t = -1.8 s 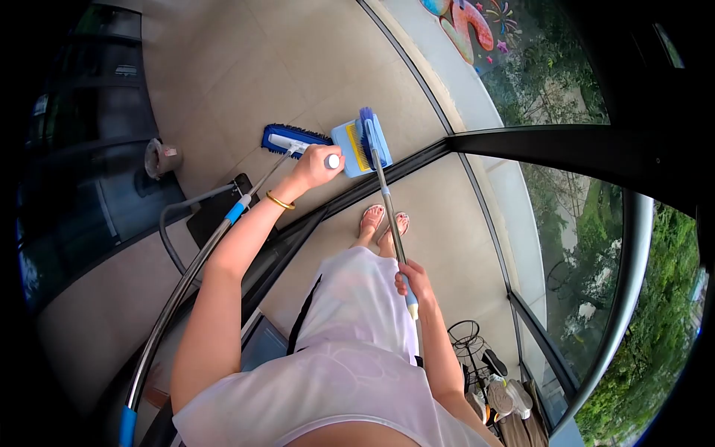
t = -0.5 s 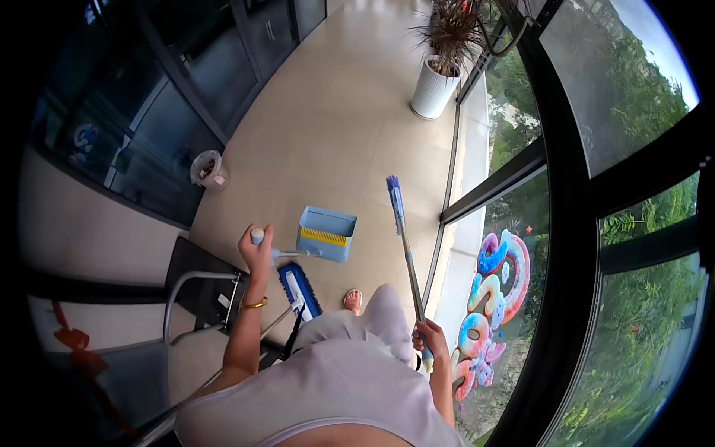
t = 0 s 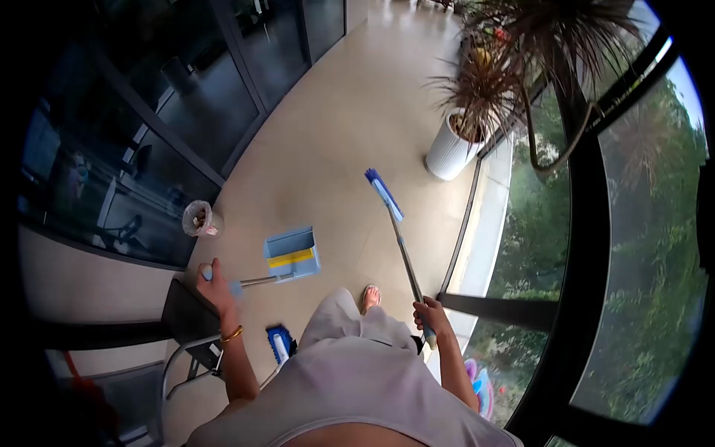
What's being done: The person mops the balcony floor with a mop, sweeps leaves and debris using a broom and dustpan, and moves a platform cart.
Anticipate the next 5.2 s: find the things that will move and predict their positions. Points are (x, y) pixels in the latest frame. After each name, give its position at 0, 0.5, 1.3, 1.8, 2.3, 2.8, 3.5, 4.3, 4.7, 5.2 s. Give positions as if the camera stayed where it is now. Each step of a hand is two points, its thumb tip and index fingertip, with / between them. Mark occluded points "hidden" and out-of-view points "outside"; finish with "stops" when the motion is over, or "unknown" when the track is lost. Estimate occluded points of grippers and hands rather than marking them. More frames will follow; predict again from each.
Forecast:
blue broom with metal handle: (400, 240) (378, 93) (413, 12) (431, 4) outside outside outside (433, 1) stops
blue long-handled dustpan with yellow comb: (290, 255) (313, 111) outside outside outside outside outside outside outside outside
left hand: (215, 259)/(218, 272) (261, 104)/(261, 112) outside outside outside outside outside outside stops
right hand: (413, 304)/(415, 306) (398, 125)/(399, 127) (421, 20)/(422, 21) (431, 9)/(432, 10) outside outside outside (434, 7)/(435, 7) (432, 7)/(433, 7) (428, 9)/(430, 9)

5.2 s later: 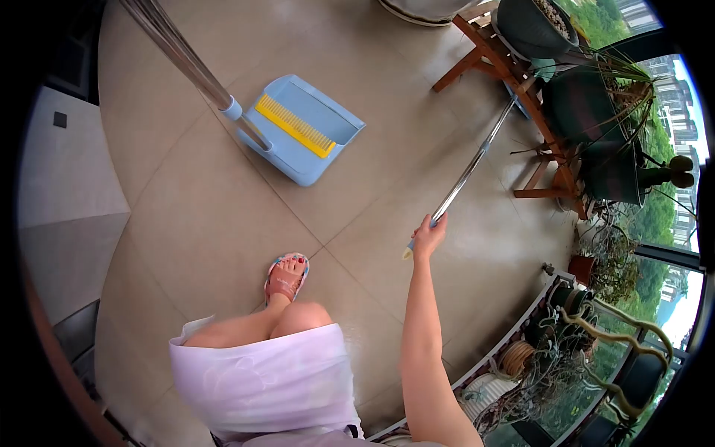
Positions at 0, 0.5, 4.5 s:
blue broom with metal handle: (483, 151) (501, 136) hidden
blue long-handled dustpan with yellow comb: (298, 131) (315, 123) hidden
right hand: (428, 217)/(442, 212) (462, 173)/(468, 172) unknown

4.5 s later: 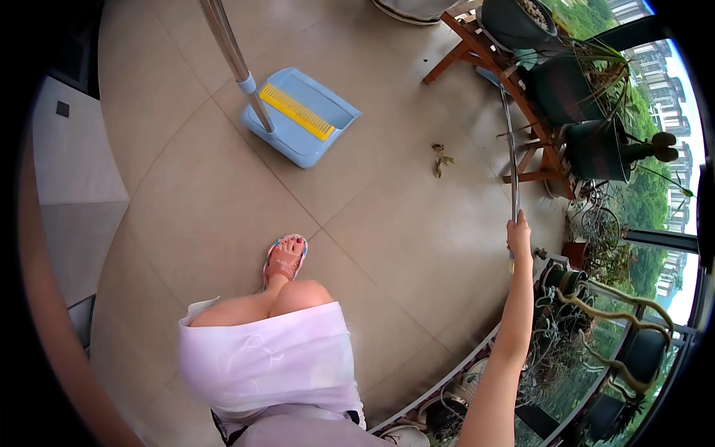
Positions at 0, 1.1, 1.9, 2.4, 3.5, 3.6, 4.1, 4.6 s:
blue broom with metal handle: hidden (511, 152) (463, 279) hidden (423, 281) (443, 304) (502, 232) (502, 216)
blue long-handled dustpan with yellow comb: hidden (299, 120) (294, 125) hidden (301, 136) stops

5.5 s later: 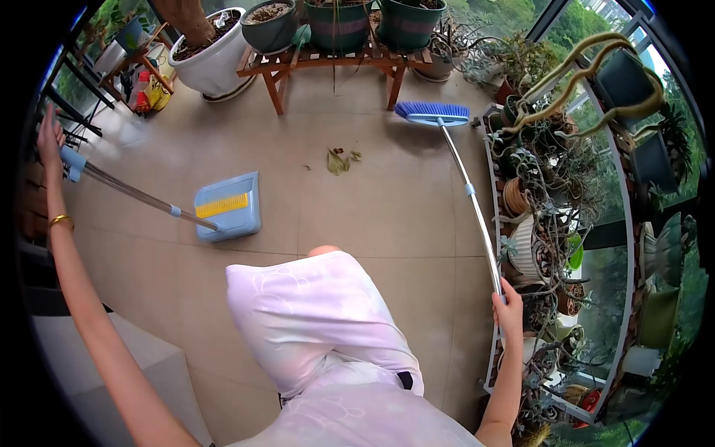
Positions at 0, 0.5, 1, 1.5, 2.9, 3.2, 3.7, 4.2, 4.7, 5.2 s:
blue broom with metal handle: (469, 190) (441, 129) (444, 193) (447, 180) (535, 34) (532, 31) (521, 29) (520, 34) (520, 16) (519, 31)
right hand: (495, 295)/(497, 278) (459, 185)/(461, 187) (525, 298)/(517, 285) (496, 275)/(495, 260) (588, 71)/(587, 77) (568, 60)/(568, 65) (554, 54)/(555, 59) (549, 57)/(552, 65) (556, 39)/(558, 42) (509, 38)/(509, 39)

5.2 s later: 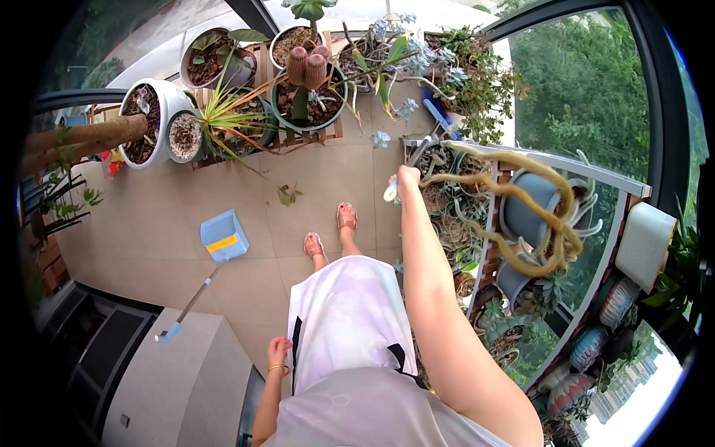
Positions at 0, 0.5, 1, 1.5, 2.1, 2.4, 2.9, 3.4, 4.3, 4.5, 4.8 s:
blue broom with metal handle: (425, 145) (387, 145) (411, 166) (448, 157) (455, 146) (441, 148) (438, 160) (450, 148) (409, 168) (420, 169) (427, 158)
right hand: (401, 169)/(399, 173) (383, 188)/(375, 193) (422, 240)/(420, 246) (449, 207)/(448, 213) (454, 167)/(454, 170) (448, 175)/(446, 182) (446, 218)/(444, 223) (444, 169)/(442, 168) (437, 219)/(428, 224) (435, 229)/(433, 236) (418, 190)/(416, 197)

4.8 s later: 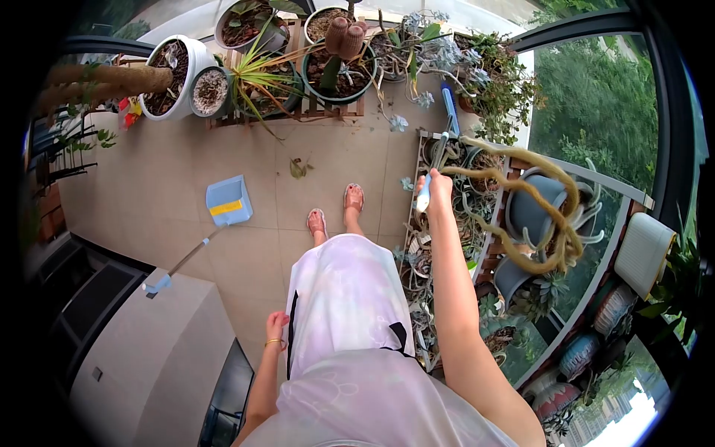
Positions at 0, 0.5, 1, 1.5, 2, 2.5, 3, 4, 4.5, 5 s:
blue broom with metal handle: (445, 139) (439, 95) (407, 147) (358, 209) (326, 276) (322, 252) (333, 260) (391, 245) (392, 242) (319, 255)
left hand: (280, 313)/(283, 314) (286, 324)/(288, 326) (280, 324)/(283, 325) (255, 336)/(257, 334) (254, 339)/(256, 338) (273, 350)/(273, 347) (264, 349)/(258, 332) (269, 317)/(263, 312) (272, 321)/(267, 315) (261, 277)/(258, 274)
right hand: (432, 167)/(429, 174) (412, 92)/(410, 91) (400, 194)/(403, 202) (358, 259)/(365, 261) (342, 325)/(342, 329) (322, 297)/(329, 294) (330, 317)/(336, 312) (368, 274)/(374, 272) (356, 258)/(354, 260) (270, 276)/(268, 275)

